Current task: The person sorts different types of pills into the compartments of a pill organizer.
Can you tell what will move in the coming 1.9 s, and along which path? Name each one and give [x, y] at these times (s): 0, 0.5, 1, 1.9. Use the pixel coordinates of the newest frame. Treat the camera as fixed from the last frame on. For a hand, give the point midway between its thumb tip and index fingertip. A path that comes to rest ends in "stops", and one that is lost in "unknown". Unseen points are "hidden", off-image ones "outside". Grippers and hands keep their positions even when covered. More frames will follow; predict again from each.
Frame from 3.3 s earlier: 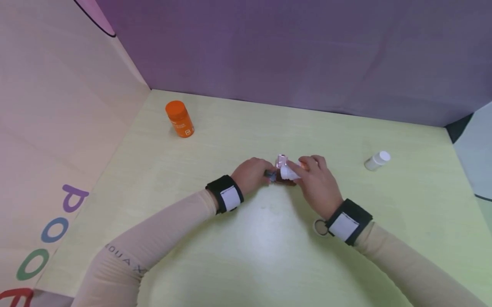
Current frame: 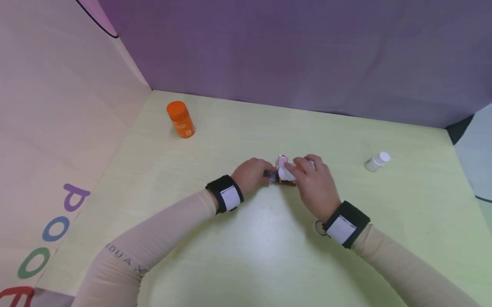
white pill bottle with orange label: [290, 171] [291, 171] [290, 172] [301, 178]
right hand: [293, 172] [294, 173] [294, 173] [301, 179]

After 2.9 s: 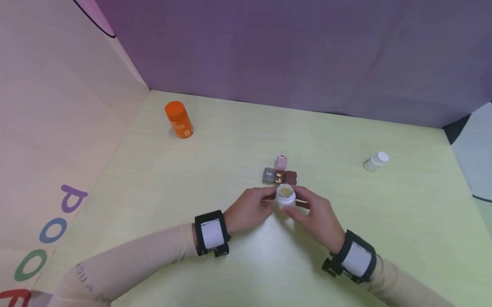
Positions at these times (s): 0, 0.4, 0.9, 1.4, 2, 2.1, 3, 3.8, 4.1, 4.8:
white pill bottle with orange label: [285, 198] [282, 201] [278, 204] [277, 208] [278, 209] stops
white bottle cap: hidden hidden hidden hidden hidden [318, 225] [318, 220] [305, 205] [304, 206] [284, 207]
left hand: [279, 196] [283, 199] [282, 203] [282, 209] [280, 212] stops
right hand: [286, 198] [288, 201] [285, 210] [286, 214] [296, 211] [300, 211] [316, 221] [306, 206] [304, 205] [284, 209]

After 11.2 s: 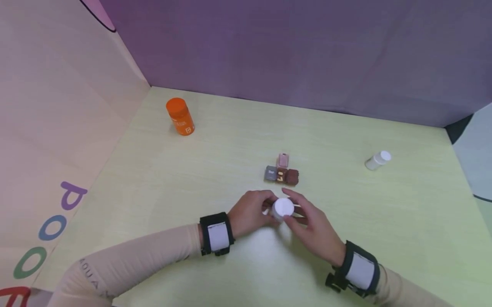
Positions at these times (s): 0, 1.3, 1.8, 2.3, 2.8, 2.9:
white pill bottle with orange label: [280, 211] [281, 212] [281, 212] [282, 213] [294, 206] [298, 201]
white bottle cap: [284, 206] [285, 207] [285, 207] [286, 208] [300, 201] [304, 197]
left hand: [281, 214] [281, 214] [281, 213] [282, 213] [270, 170] [270, 164]
right hand: [283, 205] [283, 205] [281, 209] [282, 211] [295, 205] [300, 201]

